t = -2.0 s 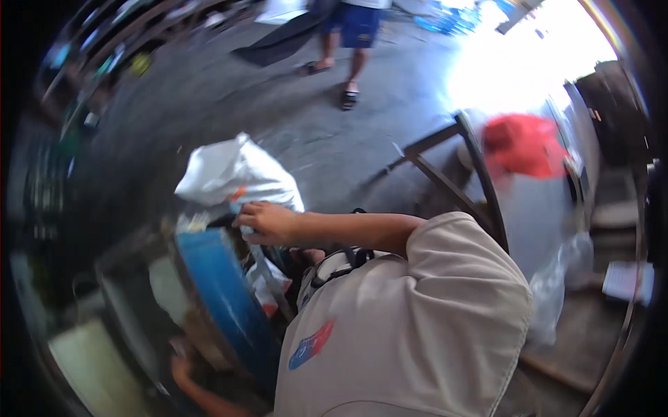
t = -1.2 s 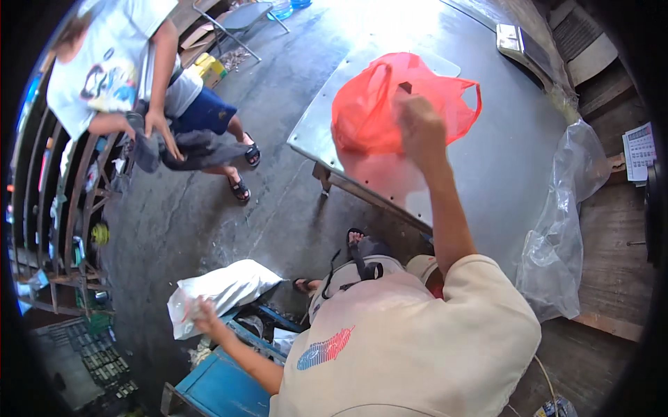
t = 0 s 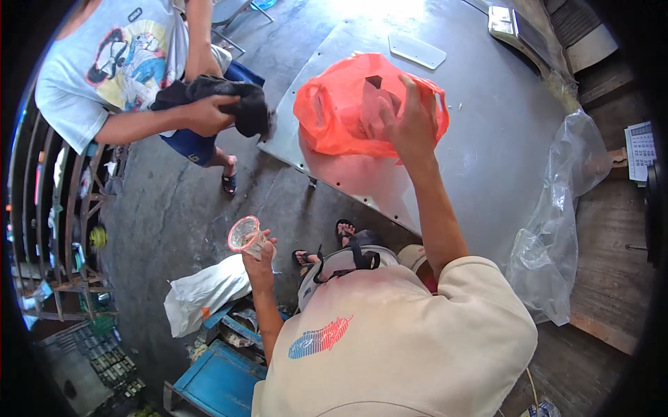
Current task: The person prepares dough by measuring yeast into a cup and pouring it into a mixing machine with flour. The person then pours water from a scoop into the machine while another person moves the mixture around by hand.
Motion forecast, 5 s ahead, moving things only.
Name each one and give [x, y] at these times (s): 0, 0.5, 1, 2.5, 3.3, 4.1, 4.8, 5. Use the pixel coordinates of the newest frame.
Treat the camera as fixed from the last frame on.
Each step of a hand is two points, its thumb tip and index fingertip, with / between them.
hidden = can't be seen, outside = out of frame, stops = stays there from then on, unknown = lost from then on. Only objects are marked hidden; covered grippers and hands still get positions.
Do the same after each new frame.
clear plastic cup with red rim: [247, 237] [254, 225] [281, 244] outside outside outside stops
silver and green yeast pouch: [380, 106] [381, 102] [410, 97] [169, 380] outside outside stops
left hand: [268, 242]/[258, 229] [277, 236]/[267, 215] [294, 256]/[299, 215] outside/[188, 406] outside outside stops
right hand: [383, 104]/[395, 80] [415, 90]/[414, 83] [491, 39]/[465, 34] [172, 379]/[173, 374] outside/[159, 411] outside stops

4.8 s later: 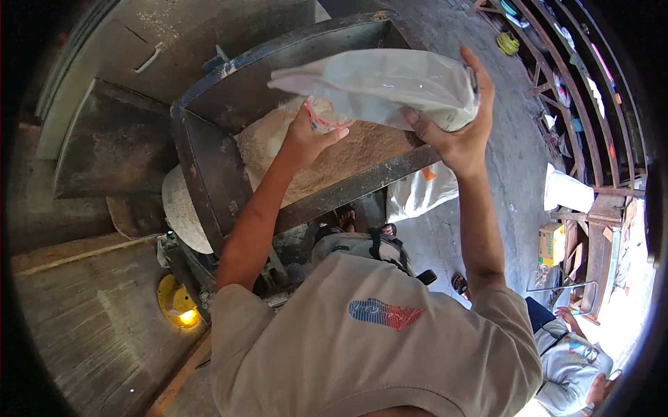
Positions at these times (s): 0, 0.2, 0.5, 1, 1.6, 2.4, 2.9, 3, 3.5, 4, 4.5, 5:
clear plastic cup with red rim: [328, 114] [327, 112] [325, 110] [325, 110] [323, 112] [322, 112] [323, 124] [324, 115] [315, 123] [317, 114] [317, 107] [314, 112]
silver and green yeast pouch: [386, 88] [388, 86] [385, 80] [387, 84] [393, 87] [394, 88] [372, 99] [383, 93] [367, 102] [382, 96] [383, 93] [377, 99]
right hand: [411, 113]/[462, 54] [414, 114]/[463, 52] [410, 111]/[459, 46] [409, 110]/[463, 49] [416, 116]/[468, 63] [416, 119]/[468, 64] [408, 120]/[465, 69] [406, 121]/[462, 70] [401, 124]/[456, 74] [414, 125]/[469, 80] [411, 120]/[464, 80] [406, 128]/[465, 85]

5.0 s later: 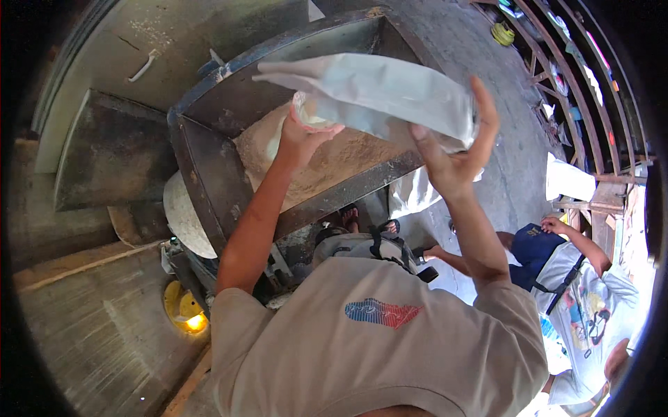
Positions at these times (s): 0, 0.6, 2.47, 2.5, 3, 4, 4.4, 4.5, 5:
clear plastic cup with red rim: [313, 113] [315, 105] [305, 111] [295, 113] [270, 154] [271, 101] [315, 168] [305, 152] [325, 130]
silver and green yeast pouch: [378, 98] [387, 76] [494, 167] [491, 167] [491, 168] [487, 173] [490, 186] [492, 191] [503, 257]
left hand: [341, 127]/[320, 93] [345, 121]/[325, 86] [307, 136]/[302, 116] [295, 132]/[290, 110] [266, 166]/[255, 159] [273, 116]/[259, 109] [313, 168]/[304, 167] [309, 157]/[300, 157] [328, 160]/[318, 139]
right hand: [408, 127]/[466, 81] [442, 97]/[468, 76] [503, 185]/[485, 164] [502, 184]/[484, 164] [501, 184]/[482, 164] [499, 191]/[487, 172] [504, 205]/[492, 186] [504, 210]/[492, 191] [509, 277]/[505, 261]

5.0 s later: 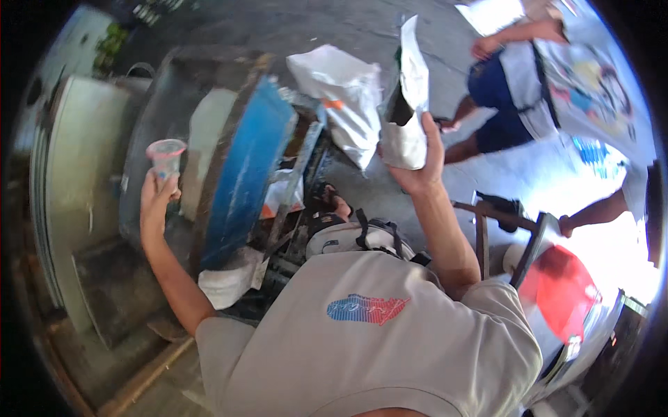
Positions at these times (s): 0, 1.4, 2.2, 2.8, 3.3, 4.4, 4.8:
clear plastic cup with red rim: [166, 161] [585, 334] [589, 324] [588, 323] hidden hidden hidden
silver and green yeast pouch: [406, 104] [572, 347] hidden hidden [586, 304] hidden hidden
red plastic bag: [562, 292] [562, 292] [562, 292] [562, 292] [577, 295] [574, 292] [577, 298]
left hand: [178, 175]/[175, 168] [576, 335]/[584, 331] [584, 329]/[586, 323] [577, 326]/[585, 310] [604, 293]/[606, 288] [602, 319]/[607, 311] [498, 204]/[493, 207]
right hand: [429, 115]/[405, 105] [581, 349]/[581, 348] [576, 300]/[576, 295] [592, 327]/[597, 326] [584, 311]/[590, 314] [604, 303]/[609, 294] [595, 328]/[602, 321]

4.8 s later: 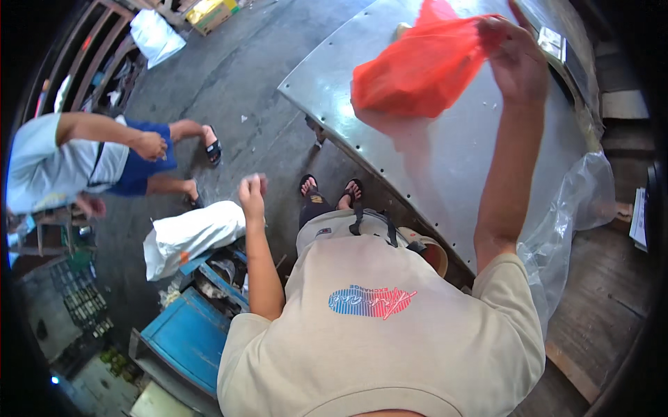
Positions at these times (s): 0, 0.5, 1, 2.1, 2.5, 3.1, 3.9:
red plastic bag: [420, 69] [463, 143] [444, 207] [60, 200] stops
left hand: [254, 176]/[260, 180] [268, 244]/[269, 246] [236, 261]/[236, 261] [215, 231]/[215, 231] [167, 222]/[169, 221] [209, 215]/[210, 215] [355, 238]/[350, 235]
right hand: [512, 34]/[504, 7] [584, 116]/[582, 103] [571, 157]/[571, 142] [329, 211]/[332, 208] [203, 176]/[207, 172] [283, 178]/[291, 178] [341, 280]/[337, 285]

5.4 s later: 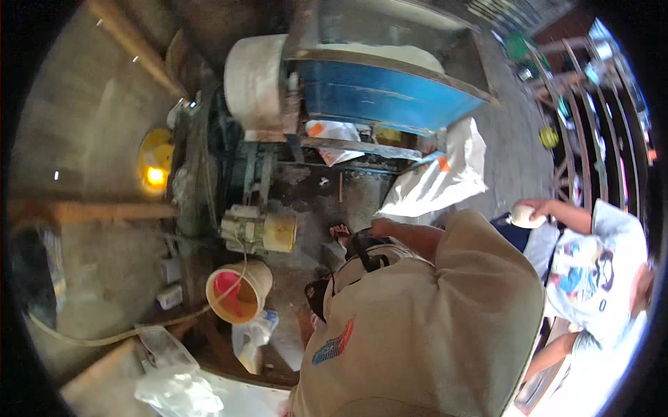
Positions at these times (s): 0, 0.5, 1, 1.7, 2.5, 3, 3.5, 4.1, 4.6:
cream bucket with pink scoop: [238, 292] [238, 292] [238, 292] [238, 292] [238, 292] [245, 288] [245, 290] [265, 290] [270, 287]
left hand: [303, 299]/[305, 297] [283, 249]/[284, 248] [271, 266]/[277, 268] [278, 285]/[284, 286] [274, 303]/[275, 298] [267, 296]/[268, 293] [269, 290]/[269, 290] [291, 284]/[289, 284] [302, 290]/[302, 287]
right hand: [369, 235]/[373, 230] [378, 238]/[380, 235] [383, 264]/[385, 261] [351, 227]/[356, 219] [362, 214]/[362, 209] [361, 232]/[362, 226] [342, 225]/[342, 221] [331, 215]/[329, 212] [344, 217]/[345, 214]

